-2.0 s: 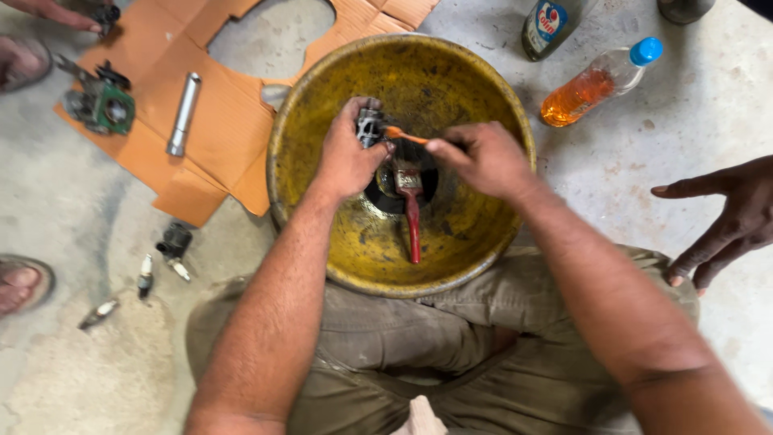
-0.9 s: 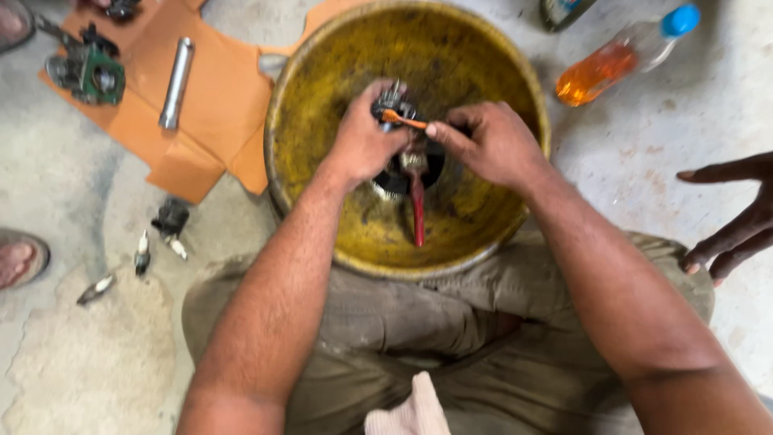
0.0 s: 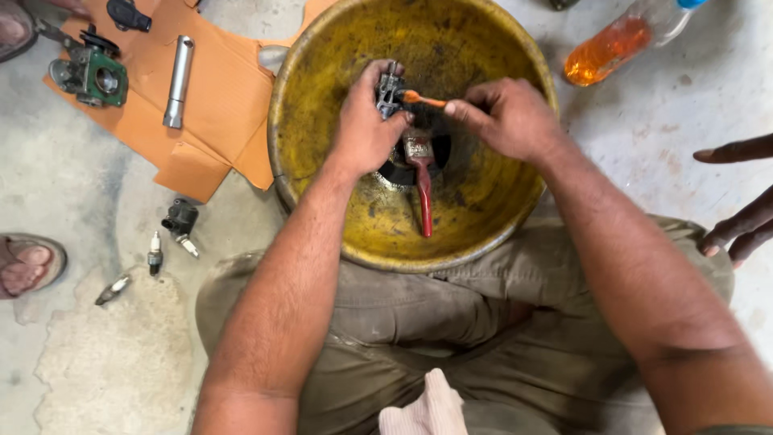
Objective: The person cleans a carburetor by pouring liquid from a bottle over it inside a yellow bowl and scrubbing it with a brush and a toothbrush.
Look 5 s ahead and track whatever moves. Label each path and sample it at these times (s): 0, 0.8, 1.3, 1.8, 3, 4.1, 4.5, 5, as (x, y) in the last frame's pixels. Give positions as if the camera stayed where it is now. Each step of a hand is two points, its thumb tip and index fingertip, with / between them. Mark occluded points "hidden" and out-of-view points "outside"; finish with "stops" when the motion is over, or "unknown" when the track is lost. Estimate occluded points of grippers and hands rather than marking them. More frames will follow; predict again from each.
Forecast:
small metal carburetor part: (390, 92) (386, 98) (386, 95) (383, 104) (378, 100) (387, 109) (398, 111) (413, 122)
orange toothbrush: (437, 104) (422, 111) (423, 111) (422, 116) (418, 103) (424, 116) (433, 135) (446, 138)
left hand: (405, 117)/(389, 67) (385, 129)/(385, 82) (409, 110)/(385, 70) (405, 110)/(393, 95) (348, 63)/(382, 67) (368, 75)/(391, 84) (420, 116)/(409, 113) (432, 138)/(420, 117)
right hand: (449, 112)/(469, 116) (432, 117)/(455, 120) (434, 119)/(457, 132) (435, 124)/(449, 122) (432, 109)/(448, 110) (432, 123)/(442, 127) (442, 142)/(446, 137) (444, 142)/(442, 139)

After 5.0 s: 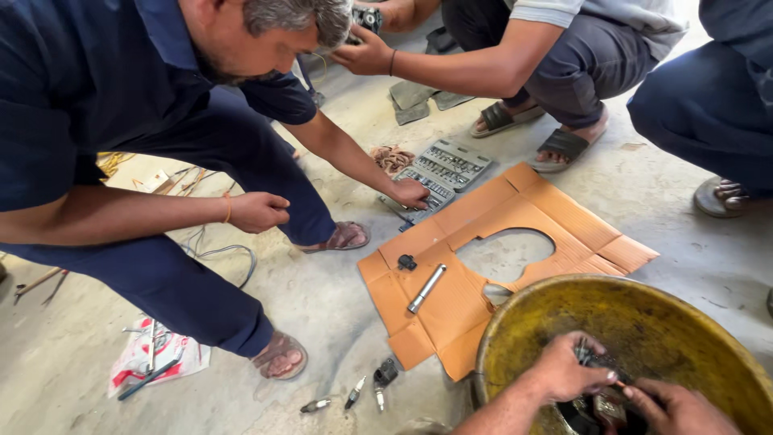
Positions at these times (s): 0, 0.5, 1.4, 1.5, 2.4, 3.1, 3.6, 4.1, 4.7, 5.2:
small metal carburetor part: (588, 356) (588, 339) (579, 326) (581, 318) (549, 315) (551, 324) (552, 322) (566, 327) (559, 329) (564, 337)
orange toothbrush: (621, 385) hidden hidden hidden (620, 380) (622, 342) (630, 400) (596, 349) (620, 349) (601, 354)
left hand: (607, 377)/(595, 355) (611, 362)/(600, 335) (608, 348)/(594, 325) (605, 342)/(593, 317) (533, 286)/(550, 289) (542, 291)/(549, 294) (538, 287)/(553, 296) (548, 292)/(576, 304) (548, 297)/(570, 311) (560, 302)/(562, 308)
right hand: (619, 389)/(616, 384) (620, 378)/(614, 391) (637, 367)/(639, 359) (635, 365)/(634, 363) (645, 386)/(640, 388) (633, 355)/(633, 348) (658, 402)/(667, 399) (613, 362)/(614, 356) (631, 365)/(634, 357) (618, 368)/(619, 361)

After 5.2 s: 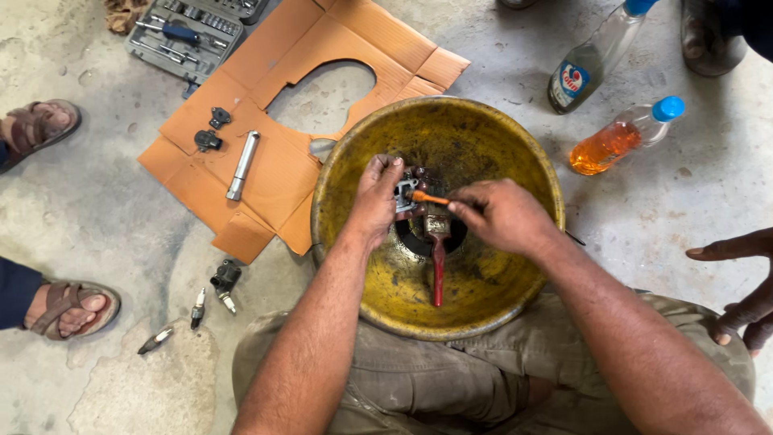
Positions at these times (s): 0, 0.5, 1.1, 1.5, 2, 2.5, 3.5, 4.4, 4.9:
small metal carburetor part: (407, 195) (405, 194) (401, 203) (402, 211) (416, 205) (392, 188) (399, 188) (437, 198) (451, 206)
orange toothbrush: (440, 201) (438, 202) (458, 196) (454, 199) (437, 196) (469, 173) (460, 205) hidden hidden
left hand: (396, 160)/(400, 165) (379, 158)/(394, 158) (372, 157)/(425, 178) (379, 155)/(433, 183) (376, 155)/(429, 175) (347, 146)/(412, 153) (430, 248)/(395, 132) (445, 230)/(443, 162) (448, 230)/(458, 174)
right hand: (454, 209)/(455, 201) (449, 211)/(450, 202) (464, 205)/(465, 197) (467, 208)/(467, 199) (454, 204)/(453, 195) (476, 186)/(475, 179) (470, 212)/(472, 206) (453, 180)/(439, 179) (482, 159)/(434, 182)

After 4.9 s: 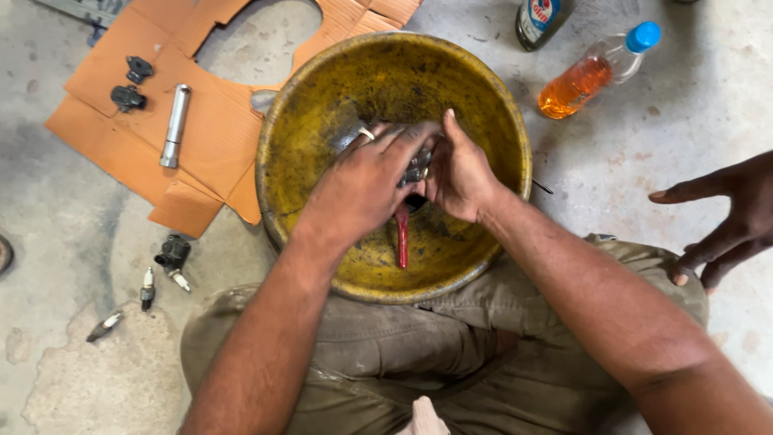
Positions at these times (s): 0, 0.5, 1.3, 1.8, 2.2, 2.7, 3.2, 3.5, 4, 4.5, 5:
small metal carburetor part: (417, 164) (394, 153) (386, 139) (405, 154) (361, 148) hidden hidden hidden hidden hidden hidden
small black O-ring: hidden hidden hidden hidden hidden (118, 176) (117, 282) (117, 282) (117, 282) (163, 246) (162, 198)
left hand: (415, 192)/(422, 127) (405, 178)/(401, 114) (392, 167)/(384, 118) (394, 172)/(405, 135) (375, 175)/(357, 127) (384, 171)/(386, 156) (382, 147)/(390, 149) (383, 146)/(392, 142) (350, 162)/(359, 155) (346, 174)/(353, 165) (373, 177)/(378, 166)
right hand: (449, 108)/(397, 138) (453, 103)/(408, 135) (419, 146)/(422, 130) (431, 145)/(435, 146) (433, 120)/(439, 126) (162, 149)/(166, 136) (212, 63)/(205, 52) (254, 164)/(257, 156) (231, 215)/(227, 204) (232, 218)/(224, 202) (189, 175)/(195, 158)

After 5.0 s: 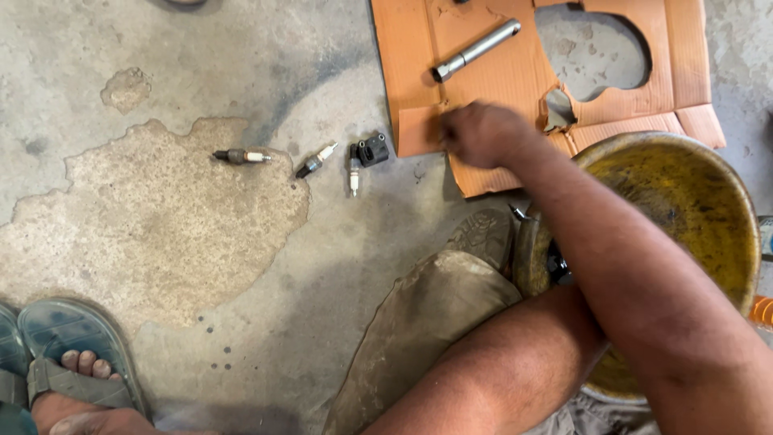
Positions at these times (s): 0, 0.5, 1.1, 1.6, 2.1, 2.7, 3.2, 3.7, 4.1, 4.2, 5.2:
small metal carburetor part: hidden hidden (640, 200) (626, 226) (620, 248) (634, 259) (624, 250) (609, 240) (613, 237) (610, 238) hidden
orange toothbrush: hidden hidden (597, 286) (609, 300) (671, 286) (673, 288) (641, 272) (693, 275) (671, 270) (674, 270) (623, 282)
small black O-ring: (444, 153) (459, 119) stops
left hand: (603, 279)/(602, 271) (637, 272)/(635, 262) (662, 230)/(650, 185) (639, 240)/(648, 228) (627, 267)/(642, 255) (638, 275)/(659, 261) (649, 211)/(640, 231) (633, 202)/(635, 225) (640, 213)/(632, 212) (641, 211)/(630, 212) (643, 233)/(583, 243)
right hand: (445, 141)/(451, 131) (608, 90)/(611, 84) (602, 304)/(605, 284) (633, 323)/(614, 305) (671, 296)/(658, 295) (680, 298)/(675, 289) (659, 291)/(648, 286) (690, 288)/(687, 283) (675, 286)/(663, 282) (677, 286)/(665, 282) (635, 298)/(635, 289)

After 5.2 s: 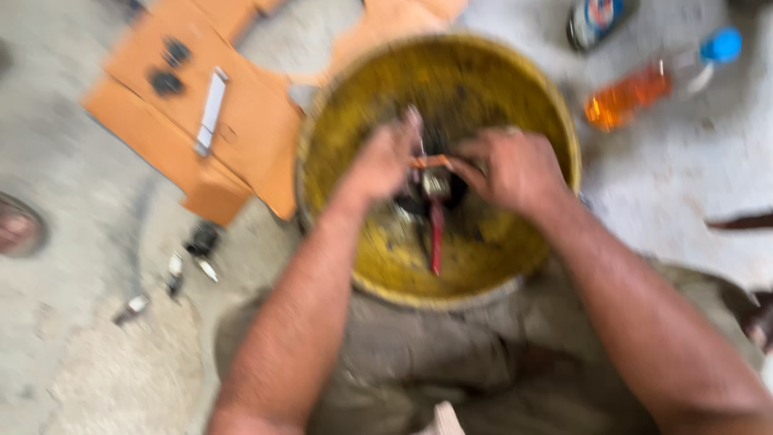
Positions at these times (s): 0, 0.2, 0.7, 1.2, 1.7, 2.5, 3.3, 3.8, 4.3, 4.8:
small metal carburetor part: hidden hidden (404, 137) (388, 143) (401, 149) (392, 156) (401, 177) (405, 160) (406, 151) (411, 155)
orange toothbrush: (435, 161) (436, 152) (423, 152) (475, 170) (430, 149) (455, 146) (439, 190) (444, 162) (446, 158) (451, 148)
left hand: (411, 109)/(417, 138) (419, 109)/(397, 113) (394, 98)/(395, 120) (359, 84)/(386, 101) (372, 89)/(412, 117) (371, 92)/(416, 131) (387, 121)/(413, 140) (402, 124)/(419, 136) (414, 121)/(410, 125) (409, 114)/(428, 137)
right hand: (452, 167)/(457, 155) (453, 165)/(457, 154) (441, 167)/(446, 157) (497, 169)/(501, 168) (449, 159)/(456, 152) (460, 162)/(467, 158) (455, 189)/(458, 184) (459, 171)/(462, 161) (458, 167)/(461, 160) (464, 156)/(469, 148)

